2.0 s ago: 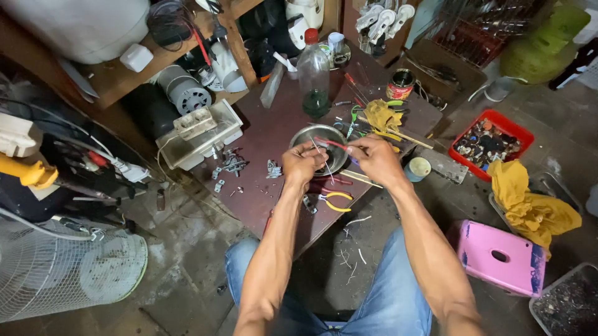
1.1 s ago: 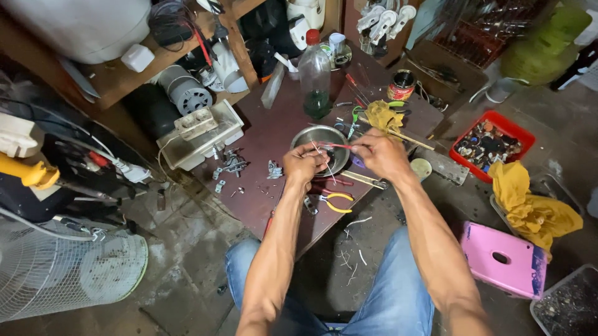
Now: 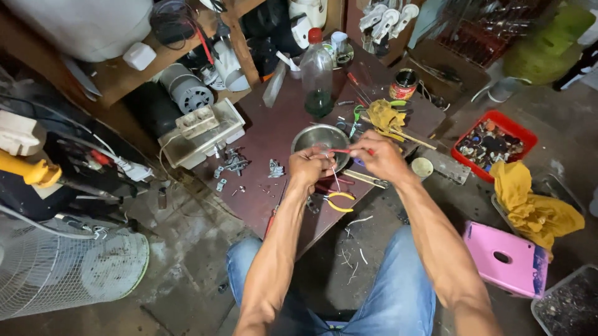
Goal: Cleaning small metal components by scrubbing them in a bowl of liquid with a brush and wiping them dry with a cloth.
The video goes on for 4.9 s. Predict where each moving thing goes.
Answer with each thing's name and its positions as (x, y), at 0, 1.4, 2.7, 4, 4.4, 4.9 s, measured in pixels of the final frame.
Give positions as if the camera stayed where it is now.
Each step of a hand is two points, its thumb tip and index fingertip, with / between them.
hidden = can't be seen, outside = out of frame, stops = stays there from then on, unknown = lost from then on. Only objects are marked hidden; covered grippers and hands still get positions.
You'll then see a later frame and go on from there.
red toothbrush: (346, 151) (341, 164) stops
clear plastic bottle with red cap: (317, 76) (317, 76) (395, 91) (348, 65) (313, 74) (314, 79)
small component with white wire: (334, 172) (319, 172) (328, 170) hidden (312, 170) (317, 173)
left hand: (333, 163)/(327, 150) (314, 157)/(308, 146) (329, 156)/(327, 147) (309, 153)/(319, 151) (315, 147)/(316, 141) (321, 150)/(324, 138)
right hand: (350, 154)/(348, 152) (328, 107)/(339, 86) (365, 112)/(349, 107) (331, 88)/(364, 36) (296, 90)/(326, 57) (374, 106)/(401, 84)

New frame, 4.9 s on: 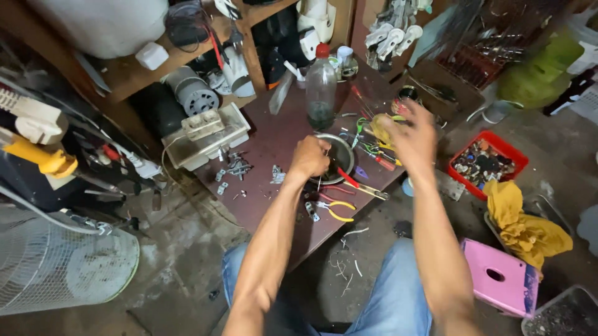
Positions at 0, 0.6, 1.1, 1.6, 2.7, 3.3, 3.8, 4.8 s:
small component with white wire: (320, 182) (337, 177) (429, 248) (464, 246) (378, 256) hidden hidden hidden
left hand: (325, 159)/(328, 149) (342, 166)/(353, 148) (412, 264)/(459, 242) (462, 260)/(484, 264) (395, 250)/(404, 235) (236, 194)/(239, 192) (236, 221)/(238, 216) (242, 222)/(240, 217)
right hand: (381, 119)/(407, 101) (411, 236)/(419, 229) (409, 244)/(418, 231) (408, 243)/(416, 234) (414, 240)/(418, 232) (412, 236)/(413, 232) stops

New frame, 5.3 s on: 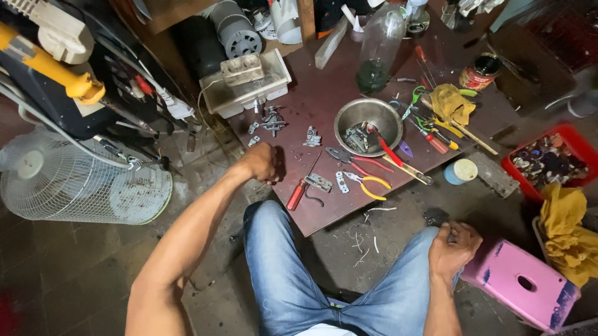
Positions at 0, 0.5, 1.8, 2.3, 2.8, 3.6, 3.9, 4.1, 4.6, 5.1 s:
small component with white wire: hidden hidden (406, 201) hidden hidden (423, 144) stops
small perforated metal plate: (342, 183) (342, 183) (342, 183) (343, 171) (344, 158) (370, 130) (369, 129) (370, 129) (373, 129) (378, 129)
left hand: (272, 175)/(273, 165) (275, 174)/(278, 172) (410, 189)/(400, 188) (355, 197)/(347, 181) (335, 155)/(344, 154) (365, 127)/(371, 125) (359, 129)/(364, 127) (359, 128)/(363, 127) (364, 126)/(371, 130) (380, 125)/(386, 135)
right hand: (447, 229)/(450, 225) (449, 228)/(451, 225) (408, 218)/(401, 217) (429, 150)/(438, 150) (392, 146)/(394, 146) (382, 169)/(383, 149) (384, 164)/(382, 150) (388, 168)/(383, 155) (381, 176)/(380, 159) (382, 175)/(379, 157)

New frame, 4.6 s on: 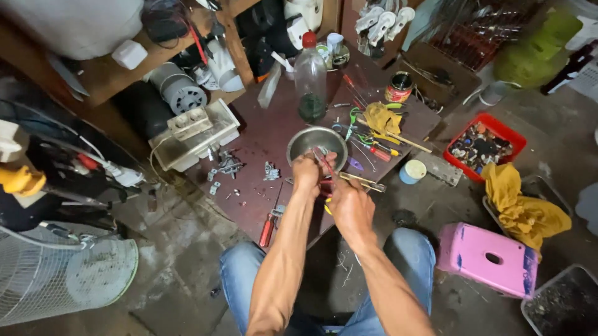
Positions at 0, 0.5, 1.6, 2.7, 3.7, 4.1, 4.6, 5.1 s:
red toothbrush: (330, 168) (328, 168) (334, 167) (334, 170) (343, 158) (340, 162) (346, 165) (353, 161)
left hand: (312, 151)/(319, 153) (324, 148)/(332, 155) (306, 149)/(313, 151) (308, 147)/(317, 153) (330, 159)/(331, 155) (328, 158)/(329, 157) (330, 159)/(332, 161) (322, 164)/(322, 150)
right hand: (335, 193)/(331, 178) (335, 192)/(329, 176) (333, 199)/(333, 173) (340, 188)/(338, 178) (350, 175)/(347, 168) (347, 183)/(344, 178) (356, 180)/(351, 175) (363, 175)/(359, 169)

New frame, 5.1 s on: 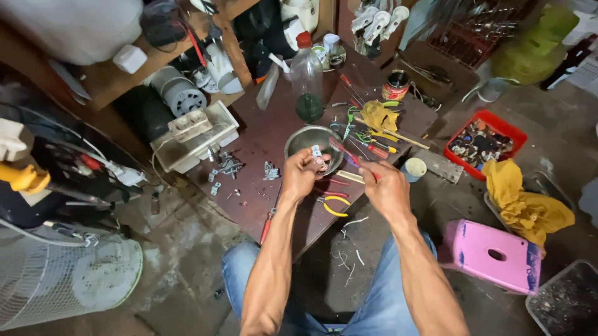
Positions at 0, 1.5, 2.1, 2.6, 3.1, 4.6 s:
red toothbrush: (350, 158) (328, 151) (324, 157) (324, 154) (331, 154) (322, 157)
left hand: (320, 162)/(320, 148) (295, 150)/(303, 144) (303, 146)/(309, 147) (301, 149)/(302, 148) (309, 151)/(313, 149) (309, 146)/(314, 146)
right hand: (361, 172)/(357, 166) (341, 170)/(336, 165) (333, 183)/(325, 170) (338, 186)/(330, 168) (336, 187)/(334, 170) (335, 180)/(327, 167)

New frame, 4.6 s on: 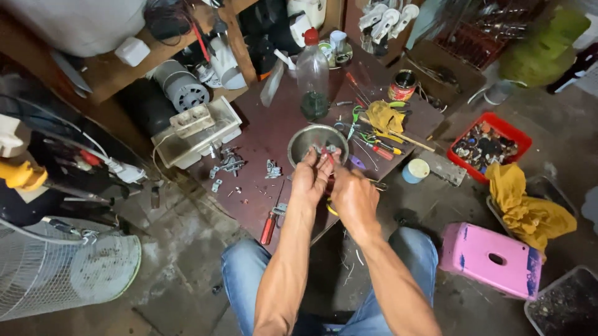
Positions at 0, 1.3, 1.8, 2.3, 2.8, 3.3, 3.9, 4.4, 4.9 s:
red toothbrush: (331, 161) (331, 155) (343, 171) stops
small perforated metal plate: (325, 150) (307, 153) (309, 151) (313, 150) (324, 153) (330, 154) (329, 155) (321, 154) (302, 155)
bamboo tweezers: (377, 185) (377, 185) (377, 185) (369, 174) (366, 166) (358, 169) (350, 166) (375, 172) (374, 216)
left hand: (313, 145)/(318, 145) (296, 156)/(300, 144) (299, 156)/(304, 143) (304, 158)/(306, 146) (318, 160)/(319, 149) (324, 162)/(323, 150) (325, 163)/(323, 151) (316, 162)/(315, 149) (295, 164)/(295, 151)
right hand: (340, 181)/(332, 167) (341, 173)/(335, 162) (370, 172)/(372, 170) (376, 185)/(376, 176) (366, 189)/(362, 184) (358, 188)/(358, 186) (354, 187)/(349, 184) (373, 184)/(370, 178) (376, 233)/(379, 223)

